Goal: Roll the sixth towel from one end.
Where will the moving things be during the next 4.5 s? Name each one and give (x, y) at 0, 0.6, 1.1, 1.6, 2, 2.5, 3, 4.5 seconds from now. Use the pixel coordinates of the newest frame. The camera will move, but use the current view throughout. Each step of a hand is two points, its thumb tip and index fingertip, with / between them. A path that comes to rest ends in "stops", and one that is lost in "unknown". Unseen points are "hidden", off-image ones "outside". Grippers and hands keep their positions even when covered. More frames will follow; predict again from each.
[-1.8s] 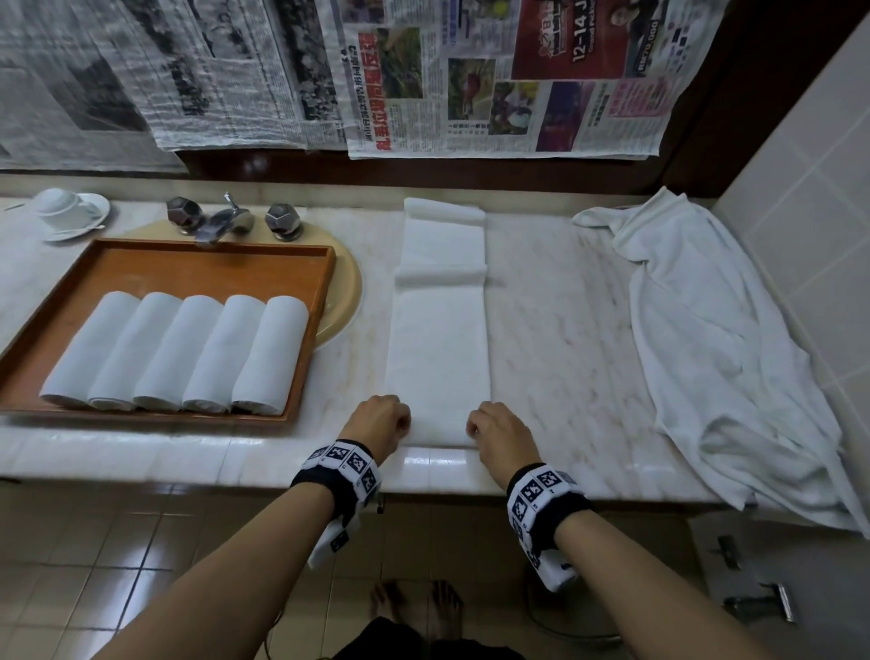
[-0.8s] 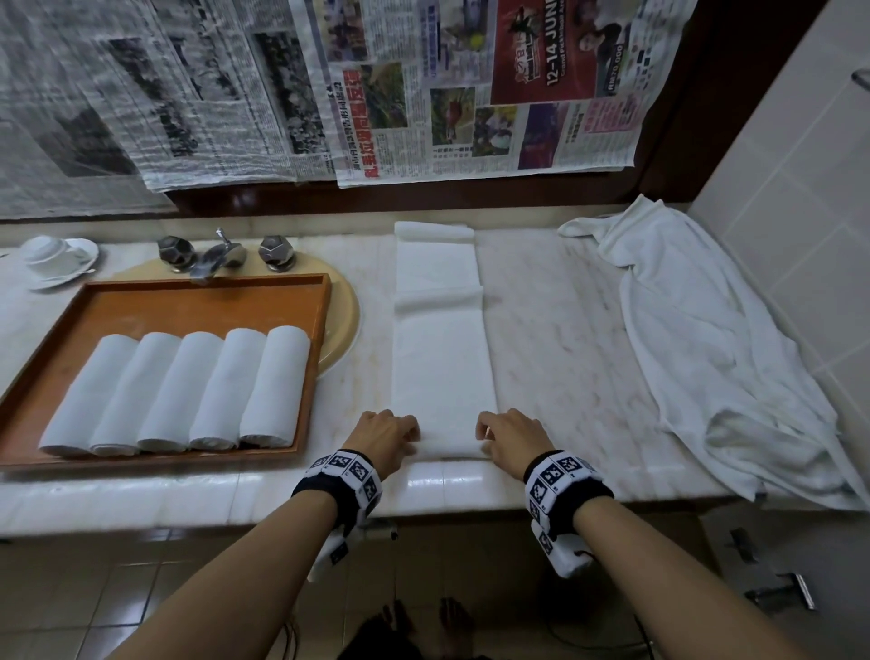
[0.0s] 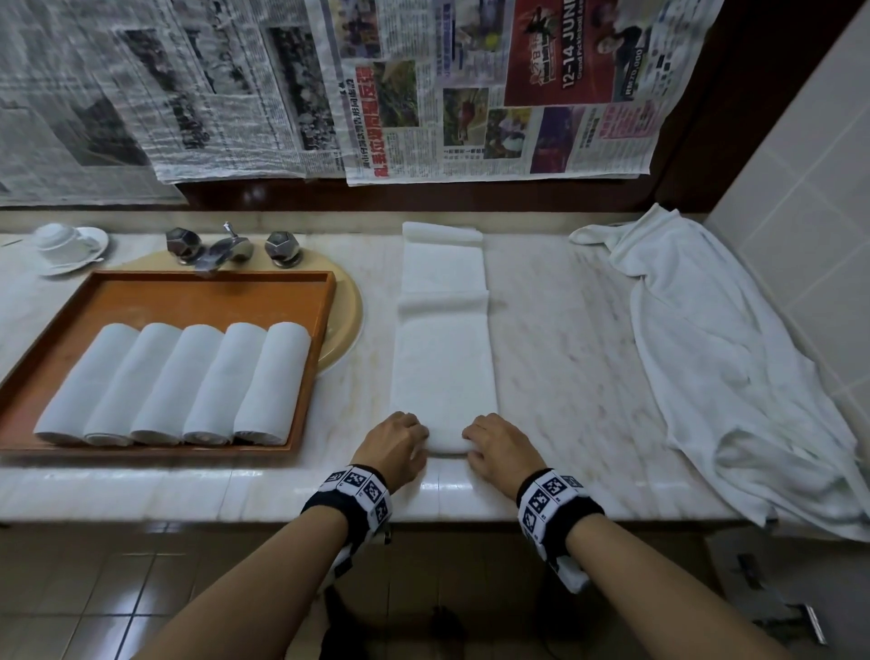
left hand: (423, 450)/(422, 441) (422, 429)/(429, 429) (419, 461)/(426, 449) (420, 443)/(427, 446) (424, 478)/(434, 455) (429, 452)/(442, 440) (426, 428)/(441, 417) (425, 422)/(442, 405)
right hand: (473, 448)/(467, 440) (473, 448)/(463, 442) (481, 444)/(461, 431) (461, 475)/(445, 444) (466, 448)/(443, 427) (462, 442)/(443, 427) (466, 456)/(452, 421) (465, 446)/(454, 411)

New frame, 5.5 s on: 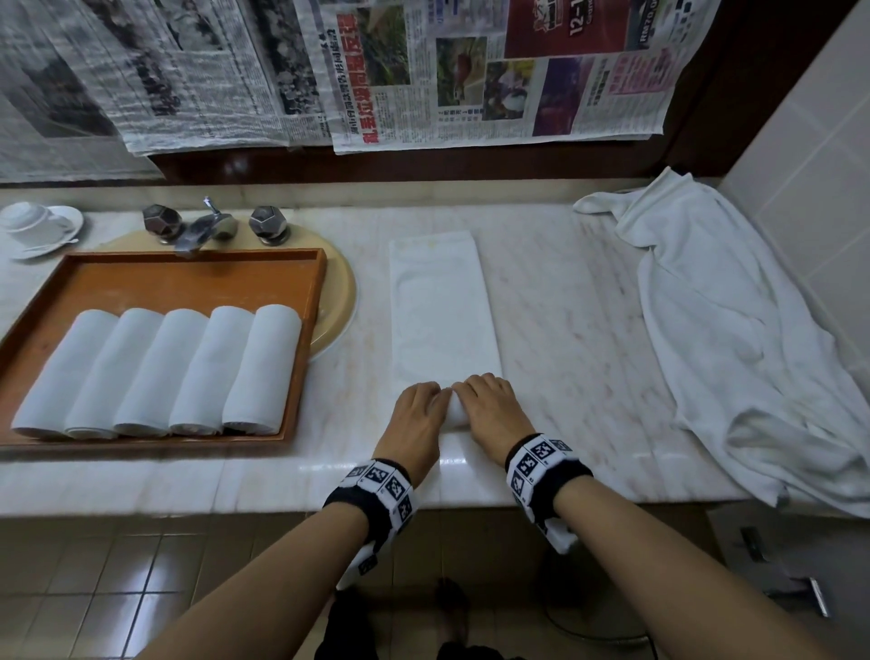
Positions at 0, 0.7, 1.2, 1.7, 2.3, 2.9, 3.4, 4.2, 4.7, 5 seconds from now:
white hand towel: (443, 331) (444, 339) (446, 340) (445, 344) (439, 344) (438, 360) (435, 378) (435, 391) (436, 390) (439, 385)
left hand: (427, 430)/(445, 397) (431, 427)/(442, 401) (433, 420)/(447, 391) (434, 405)/(447, 384) (428, 401)/(437, 381) (425, 399)/(434, 387) (438, 417)/(428, 402) (434, 426)/(428, 399) (432, 387)/(430, 378) (432, 421)/(429, 368)
right hand: (470, 406)/(457, 401) (462, 400)/(454, 391) (470, 398)/(453, 385) (475, 414)/(459, 389) (484, 403)/(460, 381) (463, 448)/(455, 399) (453, 413)/(442, 392) (444, 417)/(443, 387) (461, 423)/(449, 383) (445, 382)/(441, 365)

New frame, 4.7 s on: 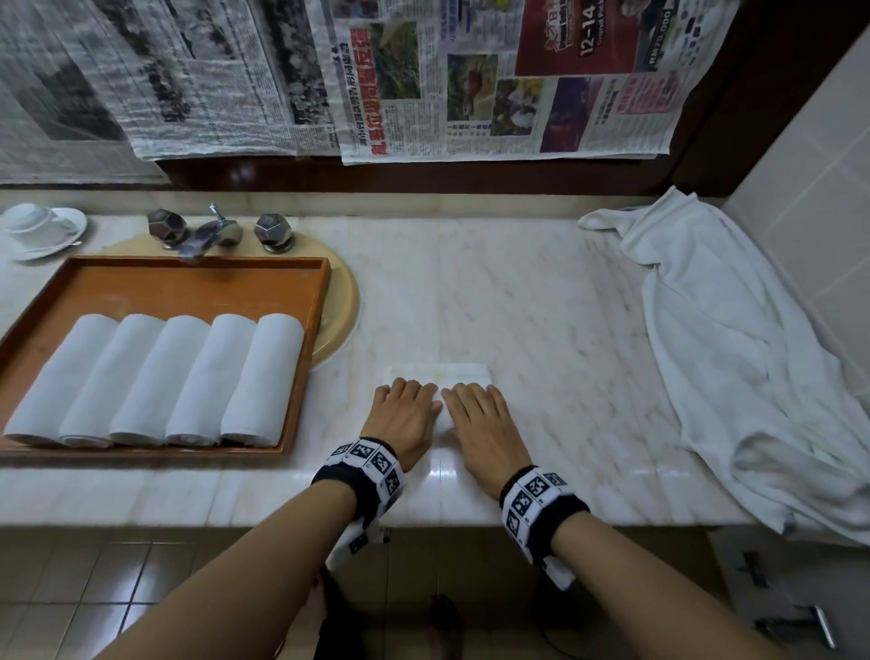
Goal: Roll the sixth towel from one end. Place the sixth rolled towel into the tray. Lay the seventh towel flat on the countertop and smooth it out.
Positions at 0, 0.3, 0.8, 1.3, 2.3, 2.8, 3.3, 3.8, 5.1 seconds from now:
white hand towel: (439, 404) (442, 399) (442, 386) (443, 379) (221, 276) (234, 293) (253, 300) (248, 299) hidden
left hand: (436, 402)/(433, 391) (434, 436)/(432, 382) (437, 414)/(426, 364) (436, 410)/(433, 364) (236, 305)/(237, 278) (252, 317)/(251, 305) (274, 313)/(271, 284) (266, 301)/(256, 288) (798, 423)/(796, 431)
right hand: (463, 439)/(452, 398) (448, 397)/(444, 379) (454, 409)/(454, 353) (440, 409)/(458, 362) (275, 317)/(311, 298) (283, 330)/(311, 327) (283, 333)/(307, 332) (283, 329)/(298, 343) (867, 489)/outside

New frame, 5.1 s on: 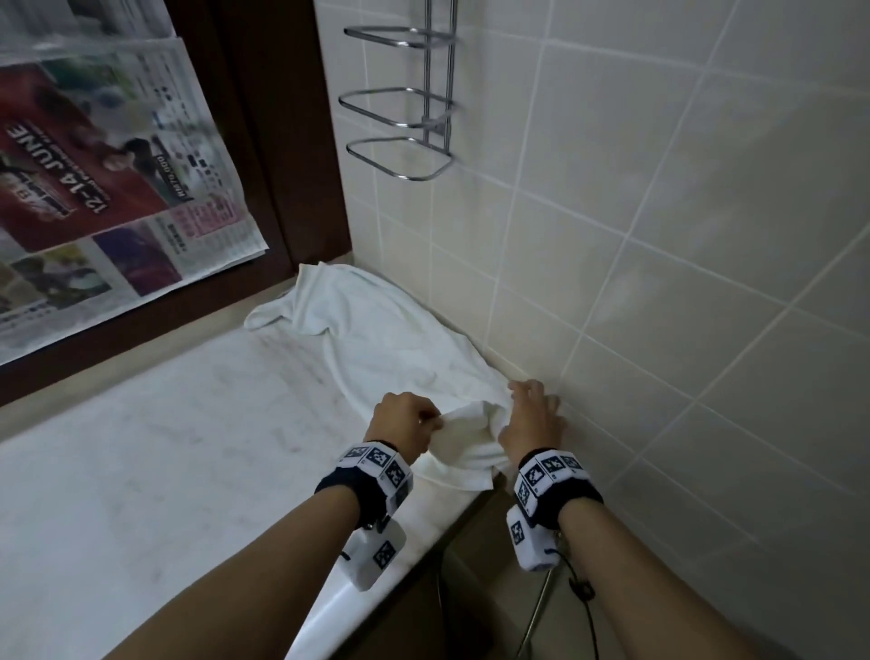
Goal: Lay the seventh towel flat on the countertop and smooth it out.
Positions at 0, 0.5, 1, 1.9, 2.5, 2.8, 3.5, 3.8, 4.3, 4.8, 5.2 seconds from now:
white hand towel: (415, 374) (420, 374) (128, 199) outside hidden outside (120, 618) (133, 585) (138, 594) (130, 610) (122, 613)
left hand: (436, 418)/(439, 423) (435, 376)/(434, 328) outside unknown
right hand: (506, 423)/(506, 395) (472, 324)/(474, 326) outside outside unknown

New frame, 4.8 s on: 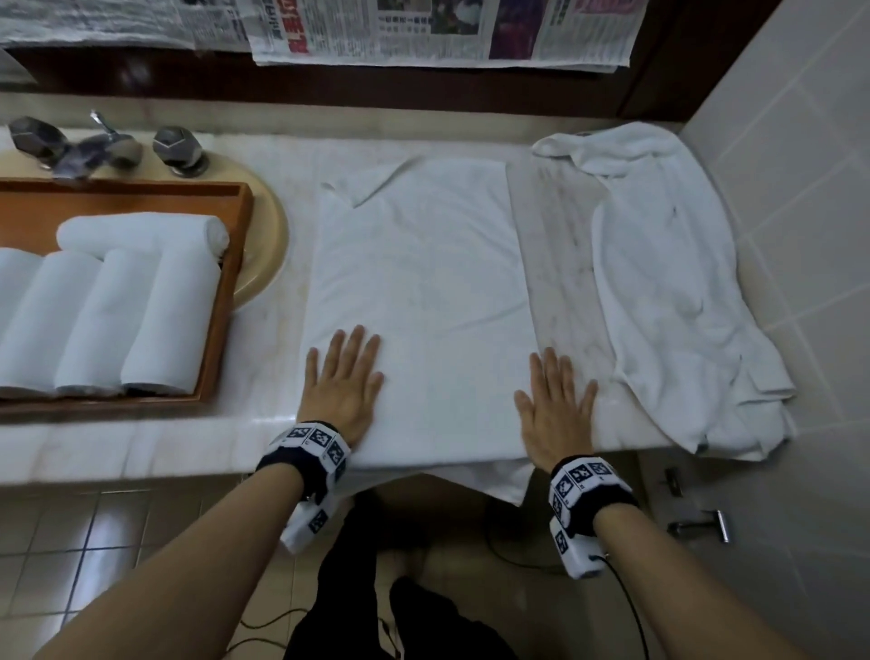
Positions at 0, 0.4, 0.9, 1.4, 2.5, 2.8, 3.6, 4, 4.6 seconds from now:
white hand towel: (421, 320) (422, 314) (421, 323) (421, 319) (426, 321) (422, 319) (421, 330) (422, 319) (425, 295)
left hand: (375, 372)/(369, 335) (423, 396)/(416, 356) (421, 400)/(415, 359) (341, 388)/(313, 355) (416, 326)/(405, 297) (368, 341)/(354, 304) (419, 283)/(409, 267) (421, 256)/(414, 240) (391, 202)/(379, 184)
right hand: (522, 393)/(540, 359) (444, 411)/(450, 370) (512, 424)/(518, 389) (499, 384)/(532, 356) (446, 340)/(453, 302) (464, 351)/(474, 313) (432, 310)/(443, 278) (441, 265)/(452, 235) (442, 225)/(456, 194)

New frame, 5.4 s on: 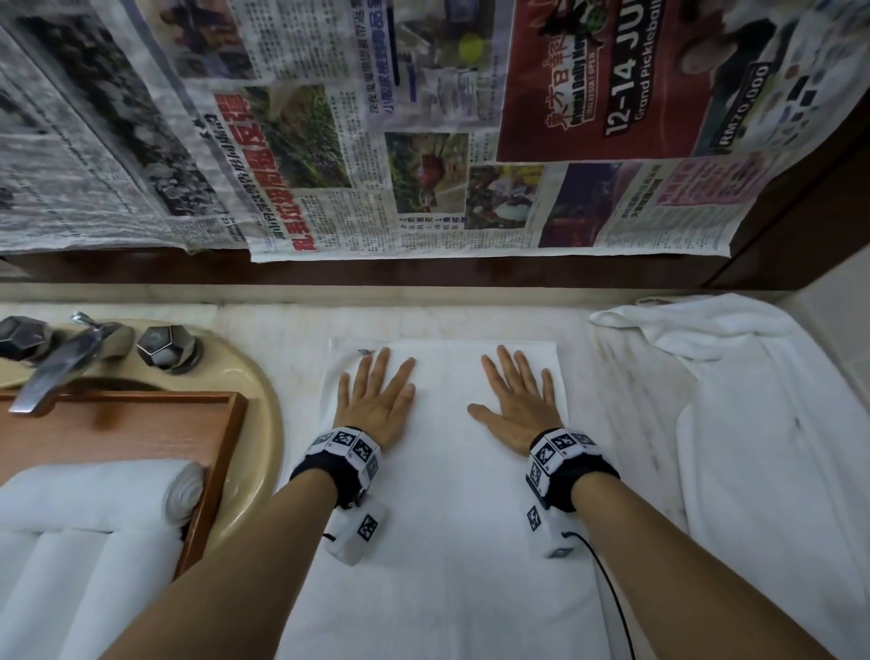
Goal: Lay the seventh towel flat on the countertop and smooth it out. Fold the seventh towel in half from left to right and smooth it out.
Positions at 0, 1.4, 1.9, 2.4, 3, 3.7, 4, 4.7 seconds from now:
white hand towel: (446, 514) (446, 550) (442, 602) (439, 619) (434, 621) (433, 602) (439, 562) (440, 544)
left hand: (410, 386)/(409, 358) (412, 454)/(394, 413) (427, 599)/(418, 534) outside/(387, 635) outside/(337, 647) (411, 556)/(403, 502) (405, 477)/(398, 435) (371, 454)/(353, 408)
right hand: (472, 406)/(485, 357) (480, 487)/(497, 434) (449, 633)/(456, 557) outside/(488, 644) outside (441, 551)/(446, 496) (460, 476)/(463, 430) (537, 371)/(540, 340)

